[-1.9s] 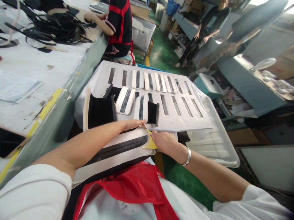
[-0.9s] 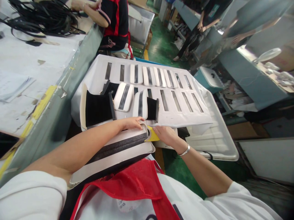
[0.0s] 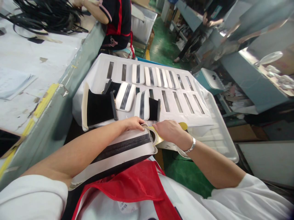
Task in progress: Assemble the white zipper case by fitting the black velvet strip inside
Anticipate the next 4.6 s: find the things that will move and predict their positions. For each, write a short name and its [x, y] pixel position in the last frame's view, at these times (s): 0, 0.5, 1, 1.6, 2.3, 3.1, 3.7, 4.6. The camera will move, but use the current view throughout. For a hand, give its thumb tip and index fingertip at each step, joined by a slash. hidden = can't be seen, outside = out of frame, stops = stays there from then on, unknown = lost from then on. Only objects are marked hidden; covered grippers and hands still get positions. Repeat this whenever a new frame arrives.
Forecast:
yellow plastic scraper tool: [166, 133] [166, 136] [165, 138] [155, 132] [153, 128] [152, 126] stops
left hand: [144, 131]/[148, 128] [145, 126]/[148, 127] [145, 125]/[146, 126] [144, 125]/[146, 126] [144, 125]/[143, 126] [141, 127]/[142, 126] [142, 127]/[140, 121] [140, 133]/[139, 124]
right hand: [153, 126]/[158, 129] [155, 129]/[156, 132] [153, 128]/[156, 132] [150, 126]/[150, 126] [147, 122]/[147, 122] [144, 121]/[146, 122] [143, 120]/[145, 122] [141, 122]/[144, 122]

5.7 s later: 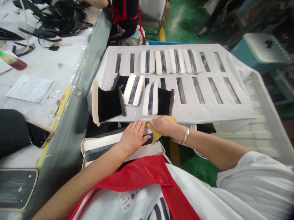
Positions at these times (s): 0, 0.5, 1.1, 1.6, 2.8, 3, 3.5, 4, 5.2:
yellow plastic scraper tool: [160, 129] [159, 134] [165, 130] hidden [161, 137] [176, 136] [179, 167] [177, 163] [173, 160]
left hand: [150, 136]/[145, 122] [148, 130]/[148, 123] [149, 125]/[148, 127] [152, 124]/[150, 127] [146, 125]/[146, 127] [145, 125]/[144, 125] [157, 165]/[157, 148] [159, 157]/[156, 156] [151, 156]/[152, 151]

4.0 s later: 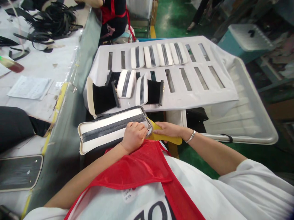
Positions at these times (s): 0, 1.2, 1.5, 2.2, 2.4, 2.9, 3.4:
yellow plastic scraper tool: [163, 135] [160, 133] [161, 131] [160, 130] [159, 132] [159, 136] [159, 134]
left hand: [148, 131]/[146, 132] [141, 132]/[142, 129] [142, 132]/[144, 126] [139, 133]/[145, 128] [138, 135]/[146, 129] [140, 135]/[146, 131] [140, 134]/[144, 132]
right hand: [152, 133]/[154, 131] [148, 130]/[150, 132] [150, 130]/[152, 133] [149, 128]/[152, 133] [149, 129]/[152, 132] [149, 130]/[149, 134] [148, 129]/[147, 134]

